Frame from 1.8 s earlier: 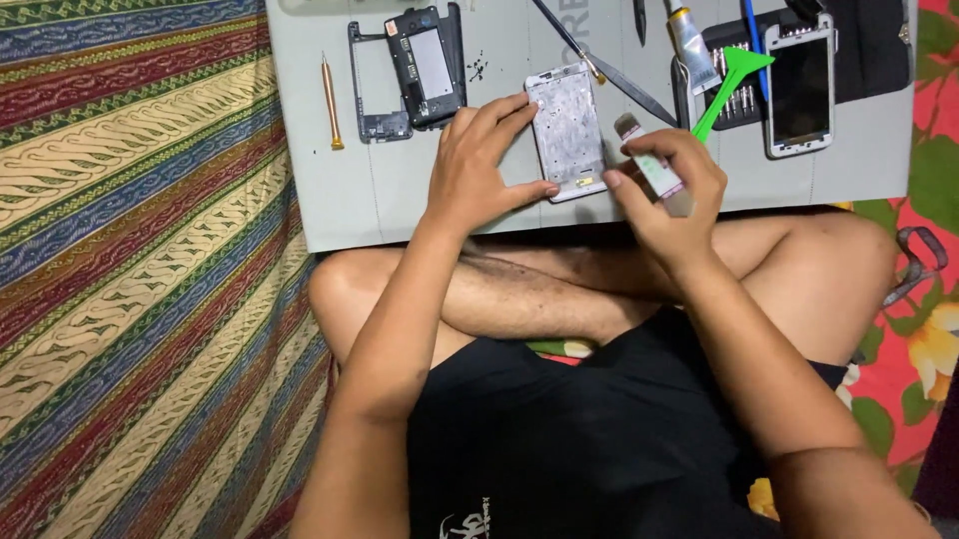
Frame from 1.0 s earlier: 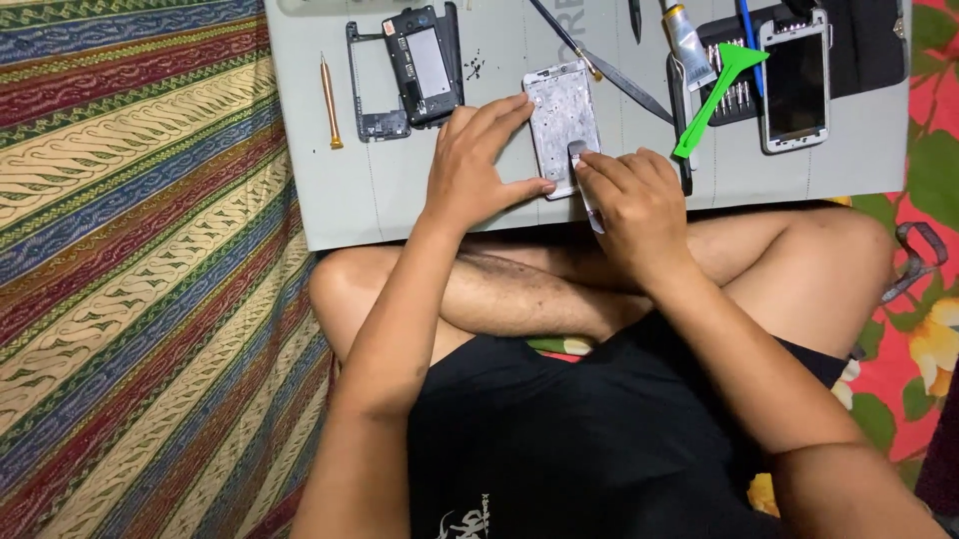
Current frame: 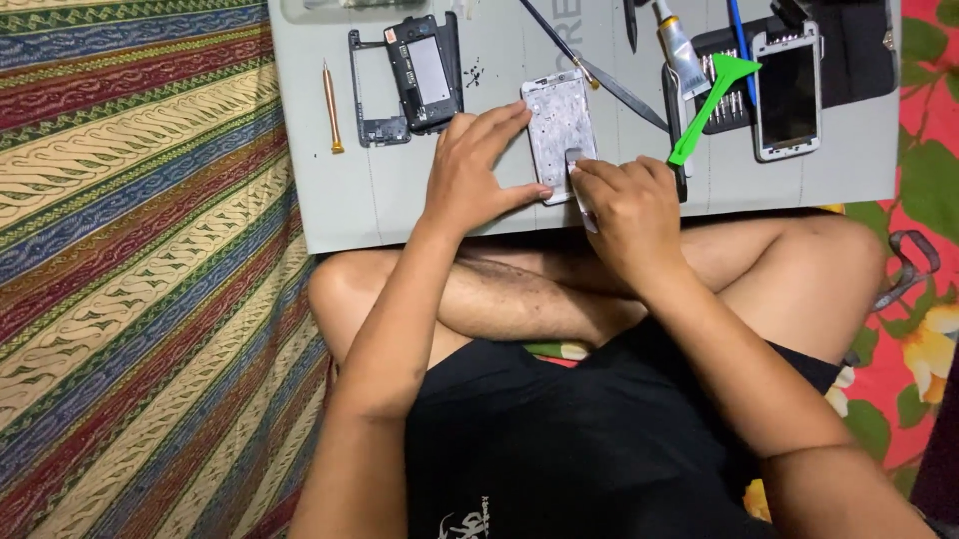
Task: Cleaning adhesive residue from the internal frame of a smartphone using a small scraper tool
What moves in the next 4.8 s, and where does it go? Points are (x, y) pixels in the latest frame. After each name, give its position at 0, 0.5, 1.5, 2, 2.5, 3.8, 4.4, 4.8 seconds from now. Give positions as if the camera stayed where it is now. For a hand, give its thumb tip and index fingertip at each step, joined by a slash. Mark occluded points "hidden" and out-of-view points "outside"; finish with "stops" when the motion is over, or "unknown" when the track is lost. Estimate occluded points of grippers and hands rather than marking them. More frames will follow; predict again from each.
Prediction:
small metal scraper with white handle: (581, 192) (586, 193) (580, 208) (571, 188) (619, 122) (610, 134) stops
green plastic pry tool: (710, 102) (710, 102) (710, 102) (710, 102) (710, 102) (616, 148) (591, 170) (590, 158)
left hand: (551, 193)/(528, 114) (556, 196)/(531, 115) (554, 196)/(529, 117) (554, 195)/(529, 113) (554, 191)/(535, 121) (550, 187)/(533, 123) (549, 188)/(532, 125) (555, 191)/(541, 128)
right hand: (588, 194)/(578, 170) (592, 205)/(577, 181) (591, 206)/(570, 186) (578, 193)/(562, 172) (631, 120)/(617, 99) (657, 167)/(622, 141) (601, 196)/(595, 172) (585, 194)/(585, 165)

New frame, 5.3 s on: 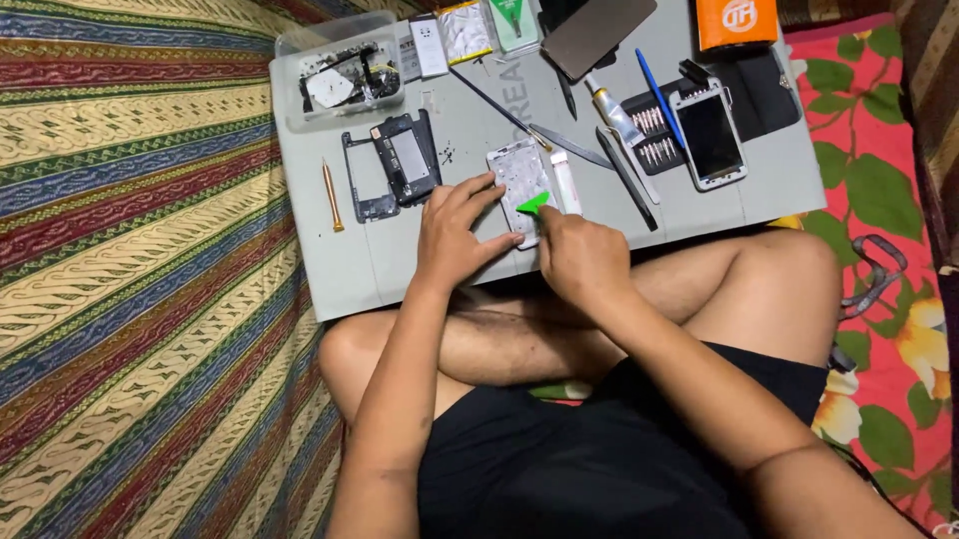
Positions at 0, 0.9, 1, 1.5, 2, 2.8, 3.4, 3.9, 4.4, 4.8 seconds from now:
green plastic pry tool: (536, 205) (532, 199) (535, 220) (536, 220) (525, 222) (518, 200) (519, 204) (525, 220) (520, 206) (504, 170)
left hand: (524, 237)/(505, 189) (521, 236)/(502, 188) (521, 238)/(503, 189) (523, 237)/(503, 188) (521, 237)/(501, 189) (521, 239)/(498, 184) (518, 241)/(489, 172) stops
right hand: (550, 235)/(547, 217) (552, 224)/(549, 210) (556, 243)/(552, 230) (554, 241)/(553, 231) (544, 244)/(542, 235) (537, 230)/(534, 214) (534, 233)/(535, 218) (538, 250)/(538, 234) (537, 234)/(532, 212) (523, 200)/(519, 174)

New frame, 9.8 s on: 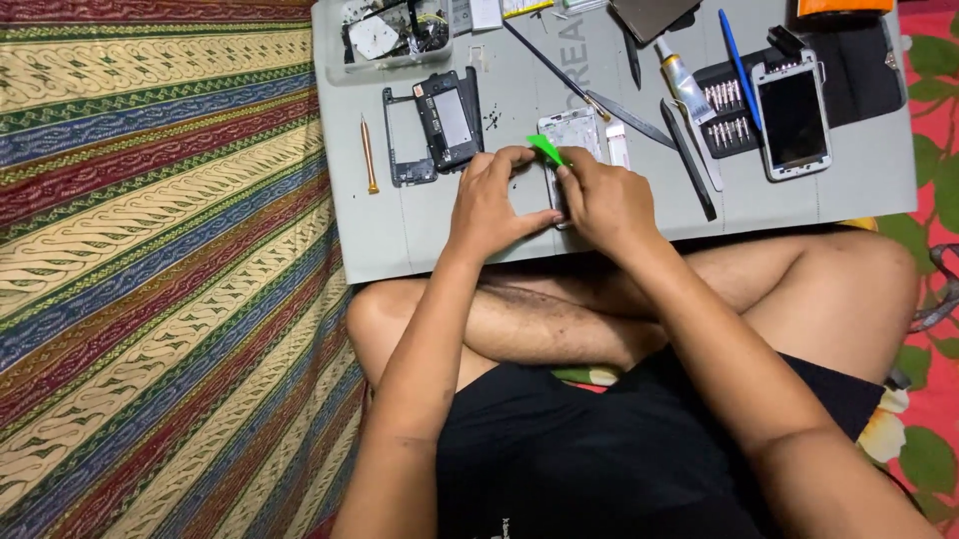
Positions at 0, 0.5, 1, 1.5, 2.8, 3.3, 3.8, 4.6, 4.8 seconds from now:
white smartphone frame: (575, 166) (577, 168) (577, 169) (570, 152) (595, 107) (563, 161) (556, 170) stops
green plastic pry tool: (548, 151) (641, 106) (640, 119) stops
left hand: (562, 220)/(529, 156) (561, 213)/(538, 151) (550, 205)/(536, 153) (551, 203)/(539, 157) (533, 188)/(532, 170) (542, 162)/(513, 118) (520, 160)/(511, 123) (516, 151)/(514, 133) (517, 152)/(516, 132)
right hand: (569, 171)/(566, 158) (628, 150)/(648, 136) (594, 188)/(621, 193) (580, 193)/(593, 161) (623, 145)/(626, 125) (599, 184)/(599, 167) (589, 198)/(590, 180) stops

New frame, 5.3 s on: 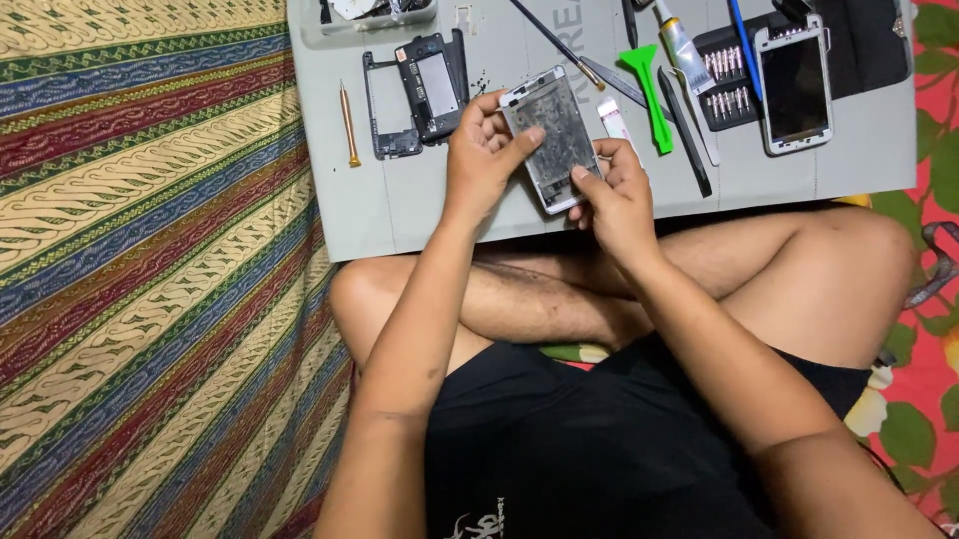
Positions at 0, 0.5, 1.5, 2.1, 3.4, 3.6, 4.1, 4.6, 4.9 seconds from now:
white smartphone frame: (551, 139) (557, 137) (553, 161) (562, 166) stops
small metal scraper with white handle: (613, 124) (613, 124) (622, 126) (563, 134) (559, 138) stops
left hand: (536, 138)/(512, 97) (499, 125)/(483, 97) (541, 156)/(519, 125) (549, 162)/(531, 130) stops
right hand: (581, 173)/(587, 153) (585, 171)/(591, 152) (632, 139)/(634, 127) (573, 149)/(559, 138) (582, 144)/(568, 137) (570, 148)/(561, 134) (565, 149)/(557, 131) (561, 151)/(558, 136) (562, 153)/(565, 150)

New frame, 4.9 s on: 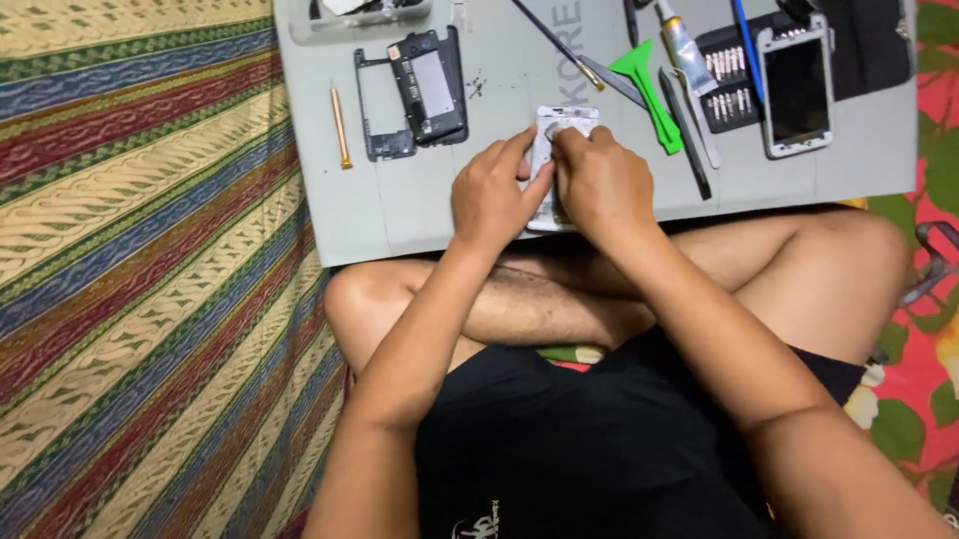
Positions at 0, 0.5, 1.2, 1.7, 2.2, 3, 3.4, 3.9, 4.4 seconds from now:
right hand: (560, 151)/(563, 147) (565, 155)/(566, 156) (561, 155)/(558, 149) (557, 154)/(554, 144) (558, 155)/(551, 143) (557, 151)/(552, 137) (576, 147)/(571, 134) (579, 126)/(573, 119) (585, 126)/(574, 123)

